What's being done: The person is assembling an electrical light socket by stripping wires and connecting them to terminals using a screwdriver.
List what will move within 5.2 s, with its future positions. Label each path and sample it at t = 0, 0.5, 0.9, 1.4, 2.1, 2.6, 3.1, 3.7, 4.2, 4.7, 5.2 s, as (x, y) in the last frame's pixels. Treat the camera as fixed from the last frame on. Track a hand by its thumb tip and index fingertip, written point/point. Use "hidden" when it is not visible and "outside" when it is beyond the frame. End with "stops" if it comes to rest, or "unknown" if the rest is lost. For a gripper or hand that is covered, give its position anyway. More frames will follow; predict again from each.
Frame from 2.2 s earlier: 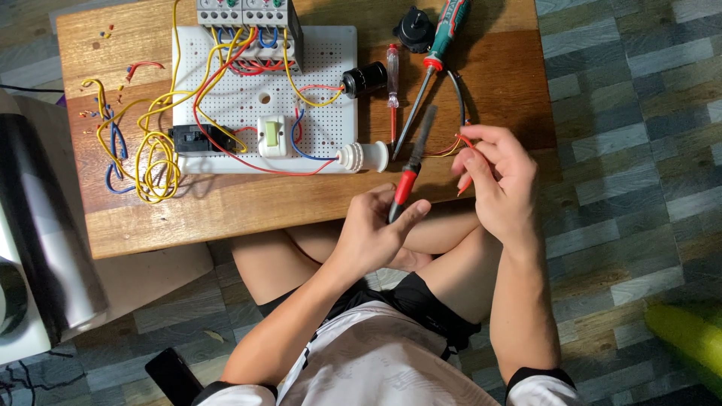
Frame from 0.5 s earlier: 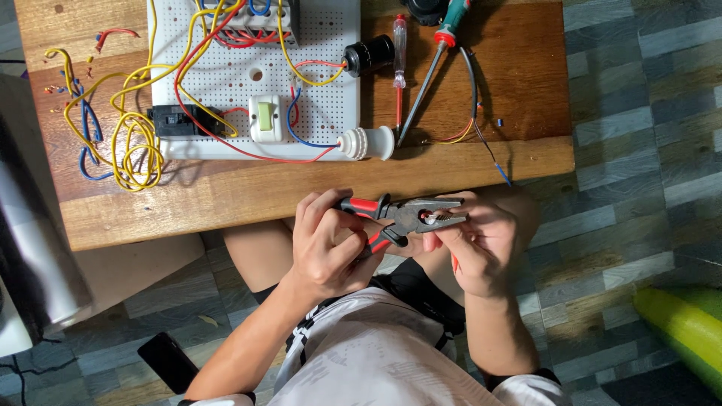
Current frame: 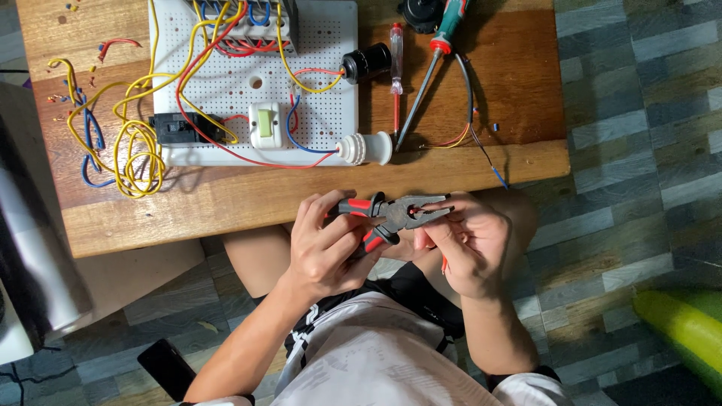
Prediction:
red and black handled pliers: (388, 214) (309, 13) (302, 51) (308, 59) (308, 54) (306, 53) (305, 50) (300, 45) (304, 53) (303, 48) (304, 56)
short red wire: (440, 250) (399, 78) (377, 90) (375, 91) (358, 55) (340, 27) (332, 14) (329, 11) (333, 15) outside outside
left hand: (381, 238)/(364, 242) (296, 59)/(264, 93) (296, 82)/(267, 103) (304, 88)/(276, 107) (302, 83)/(281, 104) (298, 83)/(282, 104) (295, 81)/(281, 100) (299, 78)/(281, 101) (294, 83)/(279, 106) stops
right hand: (425, 216)/(418, 212) (365, 3)/(365, 23) (351, 39)/(359, 36) (351, 44)/(352, 41) (345, 28)/(352, 37) (343, 12)/(353, 28) (341, 11)/(337, 20) outside/(339, 16) stops

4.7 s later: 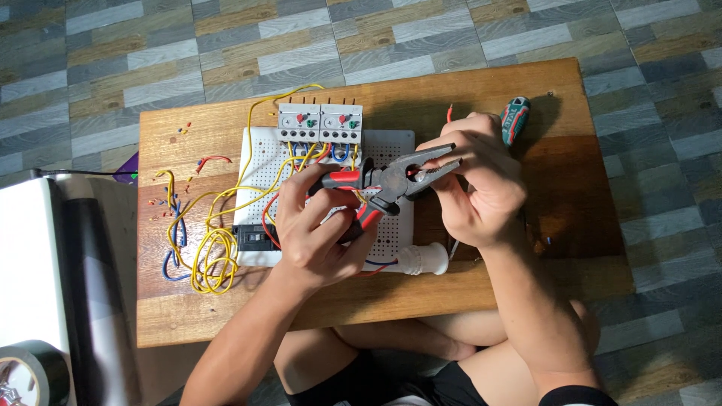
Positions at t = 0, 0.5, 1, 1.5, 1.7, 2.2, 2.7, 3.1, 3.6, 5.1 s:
short red wire: (449, 116) (433, 123) (433, 133) (429, 139) (423, 142) (421, 174) (421, 184) (415, 173) (454, 205) (444, 203)
right hand: (424, 161)/(421, 171) (420, 162)/(419, 174) (424, 166)/(418, 175) (421, 160)/(420, 179) (418, 157)/(426, 179) (423, 161)/(426, 182) (415, 159)/(426, 171) (422, 159)/(418, 173) (415, 174)/(425, 185) (426, 145)/(427, 170)

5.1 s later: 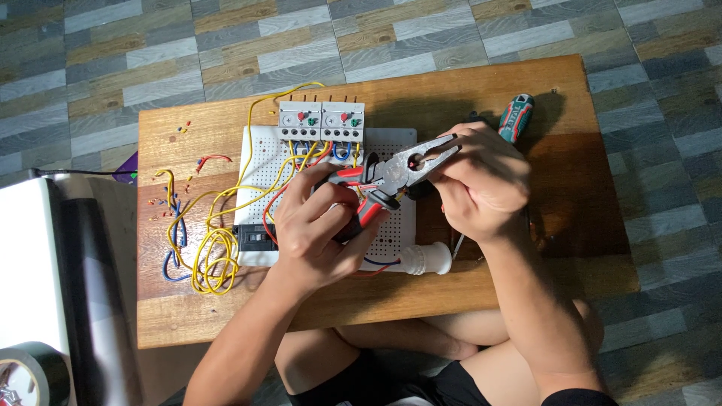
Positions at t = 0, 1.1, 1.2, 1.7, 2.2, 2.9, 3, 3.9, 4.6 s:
red and black handled pliers: (379, 180) (378, 183) (379, 185) (385, 200) (376, 188) (379, 189) (379, 190) (380, 188) (372, 186)
short red wire: (442, 208) (445, 214) (450, 217) (468, 226) (435, 213) (445, 222) (449, 223) (447, 227) (430, 209)
left hand: (377, 207)/(353, 226) (372, 208)/(346, 229) (373, 210)/(348, 229) (367, 219)/(349, 234) (368, 215)/(346, 231) (366, 212)/(345, 229) (364, 211)/(347, 229) (373, 213)/(349, 231) (362, 206)/(343, 227)
right hand: (424, 148)/(425, 174) (429, 155)/(425, 177) (425, 160)/(425, 177) (419, 180)/(419, 201) (434, 158)/(430, 184) (423, 159)/(426, 189) (423, 160)/(422, 189) (429, 166)/(419, 182) (410, 166)/(419, 182)

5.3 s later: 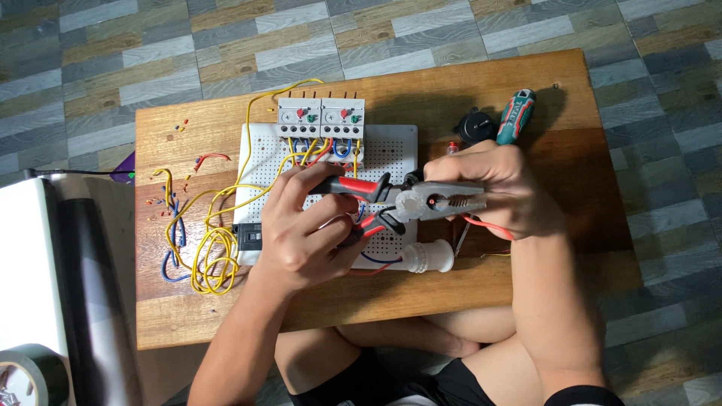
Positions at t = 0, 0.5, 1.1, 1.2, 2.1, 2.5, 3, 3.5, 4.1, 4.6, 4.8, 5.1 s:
red and black handled pliers: (393, 203) (376, 181) (381, 193) (381, 196) (378, 175) (365, 166) (354, 158) (391, 180) (526, 215) (525, 195) (517, 208) (517, 208)
short red wire: (479, 222) (433, 206) (455, 220) (460, 223) (451, 208) (447, 201) (444, 186) (493, 157) (635, 266) (593, 296) (559, 333) (448, 390)
left hand: (365, 213)/(345, 234) (359, 211)/(345, 225) (362, 212)/(341, 231) (361, 212)/(338, 232) (365, 202)/(349, 220) (360, 195)/(343, 223) (368, 197)/(339, 223) (385, 223)/(365, 241) (532, 259)/(503, 251) (523, 253)/(520, 236) (521, 287)/(524, 278) (456, 373)/(459, 378)
right hand: (434, 197)/(440, 214) (414, 157)/(420, 171) (422, 173)/(422, 197) (421, 179)/(424, 200) (420, 164)/(429, 188) (419, 149)/(418, 164) (430, 142)/(431, 139) (502, 104)/(500, 101) (678, 222)/(670, 209) (617, 290)/(623, 294) (567, 321)/(570, 322) (458, 381)/(459, 370)

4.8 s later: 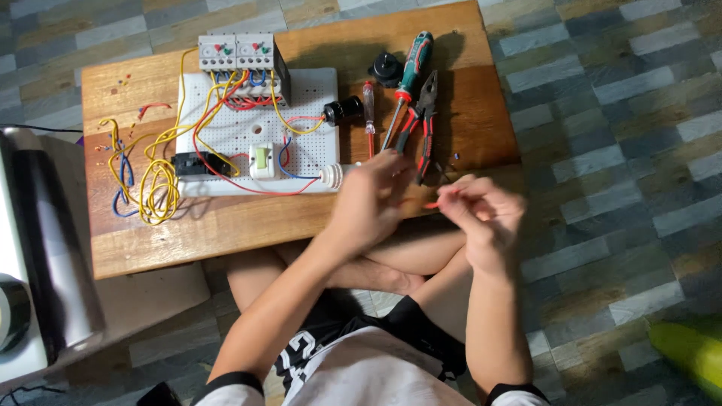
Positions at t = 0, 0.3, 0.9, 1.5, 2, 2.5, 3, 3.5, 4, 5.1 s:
short red wire: (438, 204) (349, 249) (304, 256) (290, 267) (308, 244) (289, 265) (285, 270) (281, 271) (300, 259) (279, 274)
left hand: (412, 176)/(415, 169) (353, 235)/(356, 238) (320, 237)/(323, 244) (311, 248)/(313, 256) (311, 250)/(312, 247) (304, 251)/(307, 258) (310, 256)/(310, 266) (306, 260)/(303, 269) (306, 258)/(304, 262) (305, 264)/(302, 277)
right hand: (442, 193)/(445, 195) (356, 242)/(358, 235) (327, 223)/(322, 224) (318, 237)/(312, 234) (316, 227)/(323, 238) (312, 228)/(309, 225) (311, 242)/(302, 246) (302, 252)/(305, 253) (312, 244)/(313, 254) (298, 247)/(301, 254)

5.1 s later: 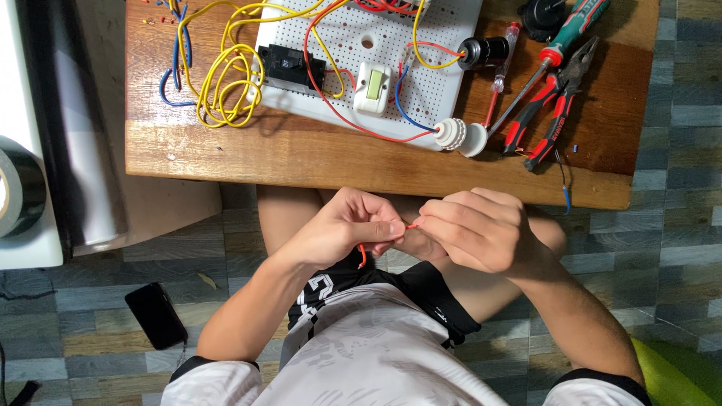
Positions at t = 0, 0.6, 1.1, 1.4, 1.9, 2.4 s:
short red wire: (378, 237) (397, 233) (398, 232) (376, 246) (370, 245) (402, 234)
right hand: (424, 218)/(420, 225) (430, 224)/(417, 230) (423, 224)/(415, 222) (422, 220)/(420, 223) (423, 225)/(419, 227) (430, 222)/(432, 234)

